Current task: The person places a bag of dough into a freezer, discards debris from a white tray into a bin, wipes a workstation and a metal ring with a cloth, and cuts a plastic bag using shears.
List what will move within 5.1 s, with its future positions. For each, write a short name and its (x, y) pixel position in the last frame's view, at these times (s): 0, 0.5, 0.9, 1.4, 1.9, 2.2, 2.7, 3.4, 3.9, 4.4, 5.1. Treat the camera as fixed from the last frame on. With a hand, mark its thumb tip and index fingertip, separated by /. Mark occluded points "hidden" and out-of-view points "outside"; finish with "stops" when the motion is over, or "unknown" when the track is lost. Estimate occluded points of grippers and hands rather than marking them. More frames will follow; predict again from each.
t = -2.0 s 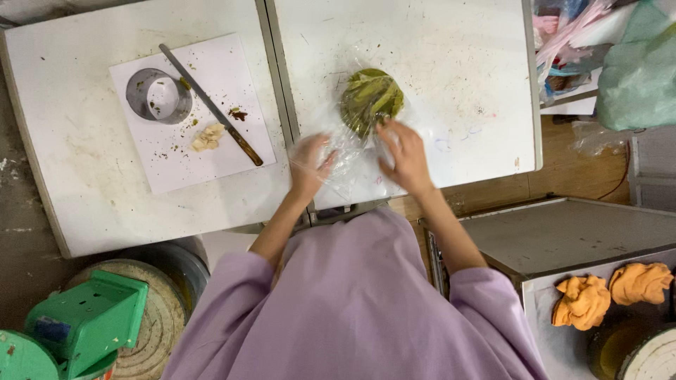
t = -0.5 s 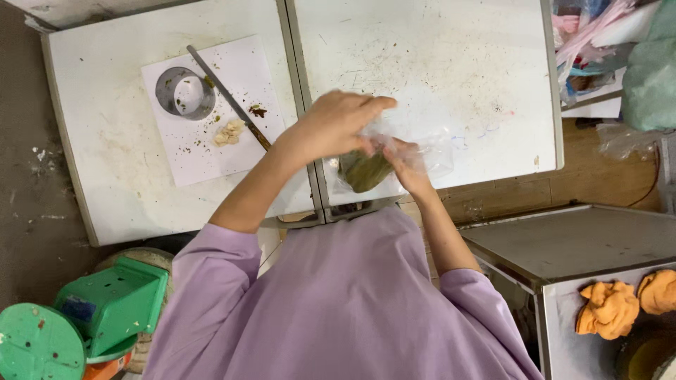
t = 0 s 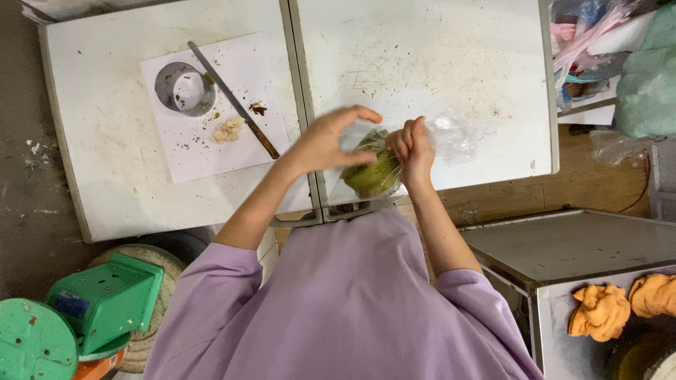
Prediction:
clear plastic bag of green dough: (372, 169) (374, 168) (370, 175) (368, 178) (367, 179) (369, 175) (373, 173) (371, 172) (368, 177) (406, 197) outside
left hand: (381, 162)/(386, 116) (377, 151)/(383, 131) (373, 141)/(374, 141) (375, 147)/(378, 146) (376, 151)/(379, 151) (377, 142)/(379, 138) (383, 148)/(383, 133) (376, 143)/(377, 133) (366, 152)/(373, 155) (421, 190)/(433, 186) outside
right hand: (420, 121)/(407, 149) (409, 156)/(405, 134) (384, 142)/(380, 136) (387, 151)/(385, 144) (389, 154)/(391, 149) (398, 145)/(395, 141) (397, 146)/(398, 143) (388, 142)/(387, 142) (400, 158)/(401, 166) (448, 182)/(469, 147) outside

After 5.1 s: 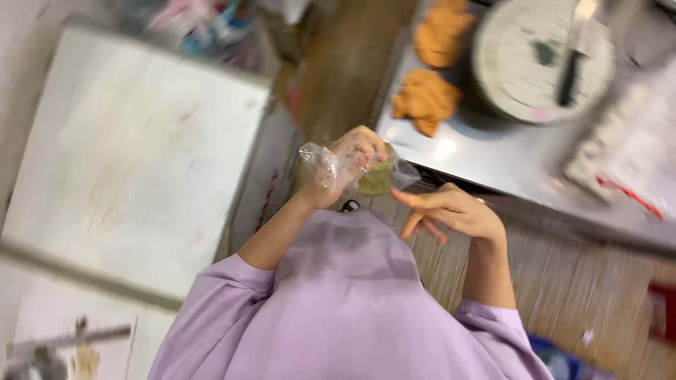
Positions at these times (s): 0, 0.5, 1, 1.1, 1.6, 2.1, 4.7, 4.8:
clear plastic bag of green dough: (373, 174) (568, 173) outside outside outside outside outside outside
left hand: (371, 161)/(371, 168) (638, 247)/outside outside outside outside outside outside outside
right hand: (414, 206)/(394, 188) (546, 205)/(571, 198) (673, 325)/(665, 316) outside outside outside outside outside

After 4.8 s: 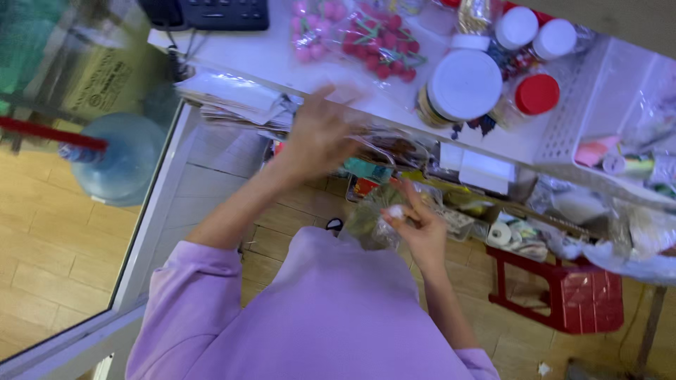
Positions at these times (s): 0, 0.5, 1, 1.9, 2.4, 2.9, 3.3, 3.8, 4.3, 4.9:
clear plastic bag of green dough: (372, 216) (434, 256) (514, 300) (608, 364) (579, 334) (464, 278) (423, 291) (428, 284) (432, 276) (436, 268)
left hand: (357, 139)/(368, 118) (415, 268)/(423, 249) (519, 279)/(537, 265) (623, 366)/outside (579, 326)/(637, 317) (480, 255)/(485, 251) (465, 282)/(500, 273) (444, 267)/(455, 263) (440, 280)/(451, 253) (322, 238)/(320, 219)
right hand: (391, 221)/(408, 186) (440, 259)/(444, 245) (507, 316)/(514, 313) (580, 336)/(601, 339) (561, 314)/(580, 319) (475, 278)/(482, 273) (457, 279)/(464, 270) (432, 264)/(440, 264) (434, 267)/(443, 265) (451, 268)/(458, 267)

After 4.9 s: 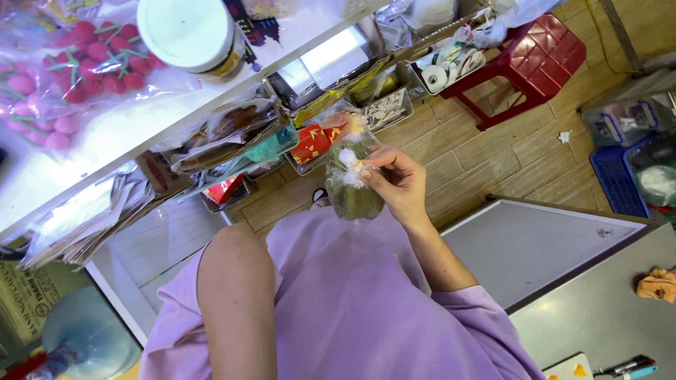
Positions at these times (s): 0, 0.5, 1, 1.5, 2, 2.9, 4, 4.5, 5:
clear plastic bag of green dough: (354, 188) (370, 181) (353, 166) (354, 171) (350, 160) (375, 172) (483, 165) (640, 175) outside
left hand: (261, 252)/(243, 241) (335, 193)/(302, 151) (336, 180)/(314, 131) (323, 130)/(331, 125) (302, 139)/(305, 129) (354, 155)/(334, 125) (487, 200)/(502, 119) (653, 199)/outside outside
right hand: (364, 176)/(369, 169) (435, 170)/(436, 163) (406, 170)/(400, 115) (409, 158)/(387, 137) (384, 171)/(395, 139) (402, 146)/(377, 134) (511, 168)/(482, 141) (639, 194)/(623, 162) outside

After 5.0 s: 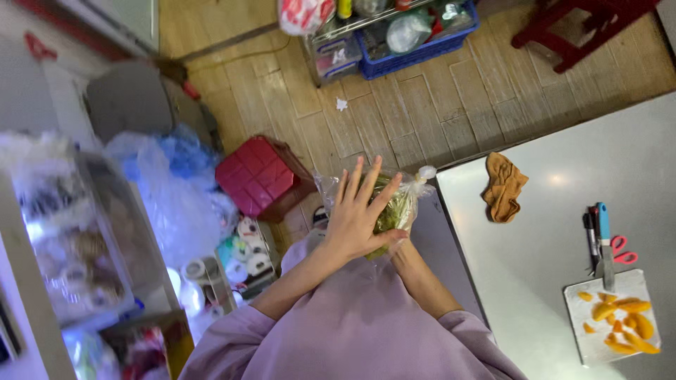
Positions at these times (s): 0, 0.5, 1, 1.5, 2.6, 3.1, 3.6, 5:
clear plastic bag of green dough: (386, 208) (485, 108) outside (667, 15) outside outside outside outside
left hand: (408, 233)/(397, 172) (470, 52)/(468, 45) outside outside outside outside outside outside
right hand: (404, 189)/(379, 172) (528, 76)/(506, 61) outside outside outside outside outside outside

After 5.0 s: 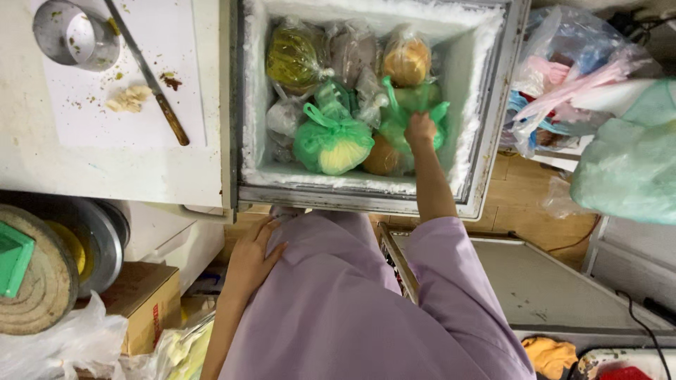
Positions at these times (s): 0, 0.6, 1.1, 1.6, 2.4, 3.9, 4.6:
white chest freezer lid: hidden hidden outside outside (394, 92) stops
long serrated knife with wooden handle: (144, 65) (144, 65) (144, 65) (140, 56) (255, 108) (298, 123) outside
square white tray with crumbs: (125, 65) (125, 65) (125, 65) (125, 65) (125, 65) (198, 99) outside
left hand: (285, 246)/(277, 222) (350, 181)/(340, 151) (314, 191)/(308, 171) (191, 135)/(177, 146) (204, 193)/(203, 194) (120, 150)/(123, 136) (391, 367)/(403, 358)
right hand: (410, 125)/(415, 113) (408, 202)/(405, 196) (435, 151)/(445, 138) (253, 127)/(275, 90) (226, 169)/(220, 175) (262, 175)/(270, 180) outside

